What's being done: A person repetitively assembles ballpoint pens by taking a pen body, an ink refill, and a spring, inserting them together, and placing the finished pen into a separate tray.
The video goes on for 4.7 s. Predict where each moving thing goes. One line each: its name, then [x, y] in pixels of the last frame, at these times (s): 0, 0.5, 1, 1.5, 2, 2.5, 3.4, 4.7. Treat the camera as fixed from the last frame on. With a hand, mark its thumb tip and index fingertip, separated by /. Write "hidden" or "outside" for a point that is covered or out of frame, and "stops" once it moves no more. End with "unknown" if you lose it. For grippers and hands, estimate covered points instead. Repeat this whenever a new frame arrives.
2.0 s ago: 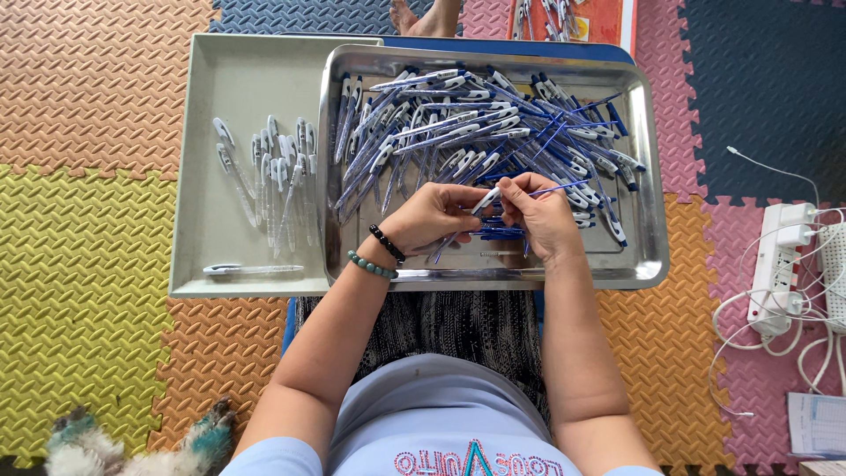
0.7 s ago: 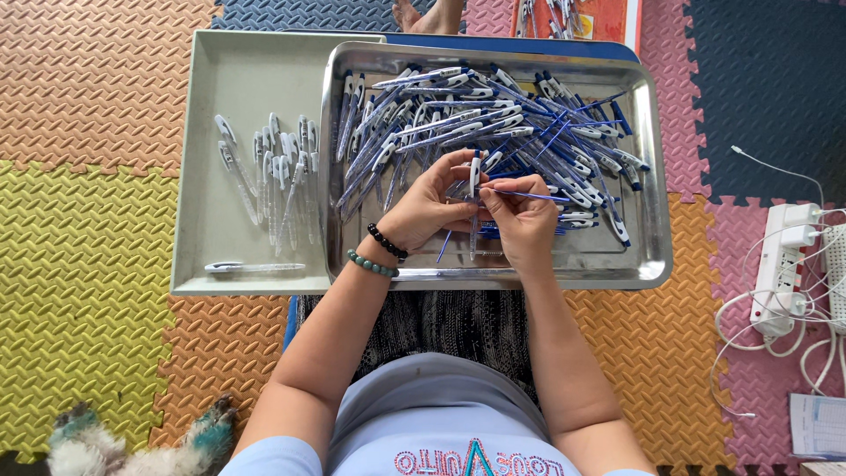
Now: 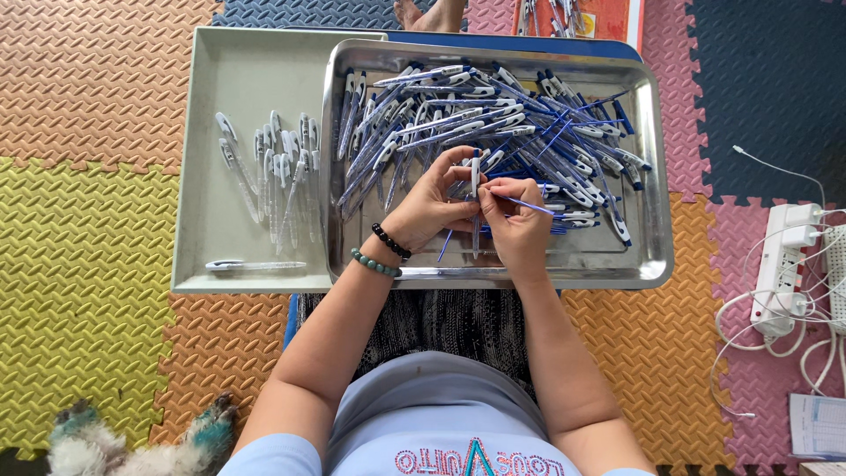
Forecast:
clear pen with white clip: [476, 201] [477, 204] [485, 220] [482, 218] [477, 226] [439, 227] [425, 239] [249, 173]
thin blue ink refill: [526, 205] [552, 184] [548, 154] [550, 161] [563, 159] [563, 177] [535, 190] [562, 178]
ink refill with blue plunger: hidden hidden [506, 180] [504, 182] [508, 179] [502, 190] [487, 194] [497, 195]
left hand: [480, 205]/[474, 149] [482, 211]/[484, 153] [484, 229]/[497, 176] [483, 228]/[497, 185] [480, 233]/[499, 190] [467, 208]/[485, 189] [447, 214]/[467, 191] [286, 166]/[269, 135]
right hand: [481, 189]/[495, 193] [509, 183]/[513, 176] [516, 150]/[513, 163] [510, 160]/[509, 168] [532, 148]/[520, 151] [523, 168]/[534, 155] [506, 192]/[501, 186] [543, 180]/[550, 167]

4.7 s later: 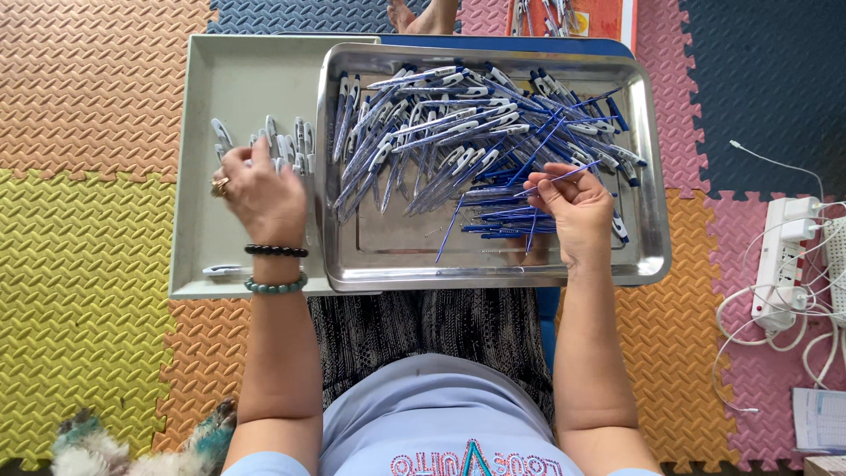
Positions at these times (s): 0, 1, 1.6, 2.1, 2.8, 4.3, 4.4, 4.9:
clear pen with white clip: [246, 178] [250, 205] stops
thin blue ink refill: [558, 177] [536, 185] [532, 200] [523, 214] [520, 216] [563, 193] [568, 191] [550, 191]
clear pen with white clip: [431, 181] [447, 184] [469, 204] [467, 204] [468, 207] [476, 236] [474, 243] [463, 238]
left hand: [284, 171]/[266, 140] [458, 184]/[462, 167] [469, 196]/[472, 166] [476, 204]/[473, 164] [479, 207]/[474, 168] [479, 237]/[494, 205] [479, 242]/[495, 205] [466, 225]/[486, 192]
right hand: [539, 180]/[546, 167] [491, 180]/[505, 178] [487, 185]/[503, 190] [478, 195]/[500, 201] [474, 195]/[494, 205] [520, 166]/[505, 166] [536, 160]/[519, 160] [506, 173]/[497, 192]

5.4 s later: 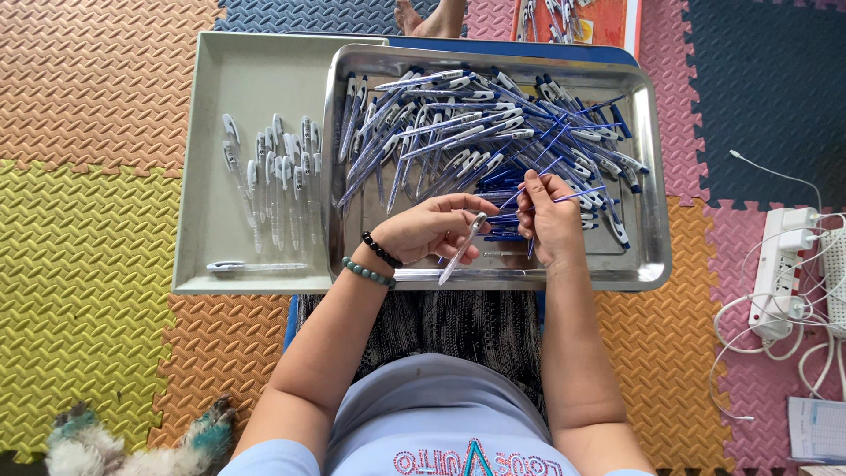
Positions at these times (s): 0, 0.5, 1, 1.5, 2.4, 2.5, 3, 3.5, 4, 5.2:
thin blue ink refill: [575, 194] [577, 197] [547, 182] [539, 183] [557, 190] [554, 187] [538, 183] [522, 208] [516, 213] [511, 225]
clear pen with white clip: [463, 246] [448, 255] [290, 165] [291, 170] [292, 179] stops
clear pen with white clip: [399, 169] [399, 169] [399, 169] [399, 169] [441, 171] [461, 192] [467, 201] stops
left hand: [469, 233]/[494, 209] [484, 231]/[485, 224] [314, 177]/[306, 136] [323, 157]/[315, 130] [446, 197]/[444, 142] [468, 197]/[463, 156] [479, 204]/[474, 175] stops
right hand: [529, 168]/[521, 187] [525, 170]/[522, 189] [527, 186]/[544, 175] [541, 177]/[543, 173] [529, 177]/[538, 182] [528, 176]/[537, 179] [496, 180]/[515, 178] [477, 194]/[498, 199] [473, 196]/[495, 204] [471, 196]/[487, 208]

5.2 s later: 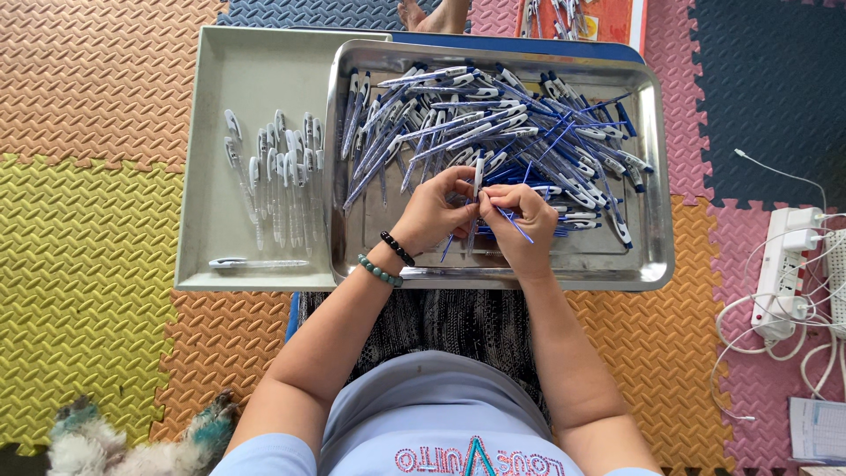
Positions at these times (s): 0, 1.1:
thin blue ink refill: [514, 223] [558, 200]
clear pen with white clip: [476, 202] [484, 227]
left hand: [483, 206]/[480, 175] [493, 236]/[496, 214]
right hand: [474, 194]/[490, 206] [515, 177]/[504, 181]

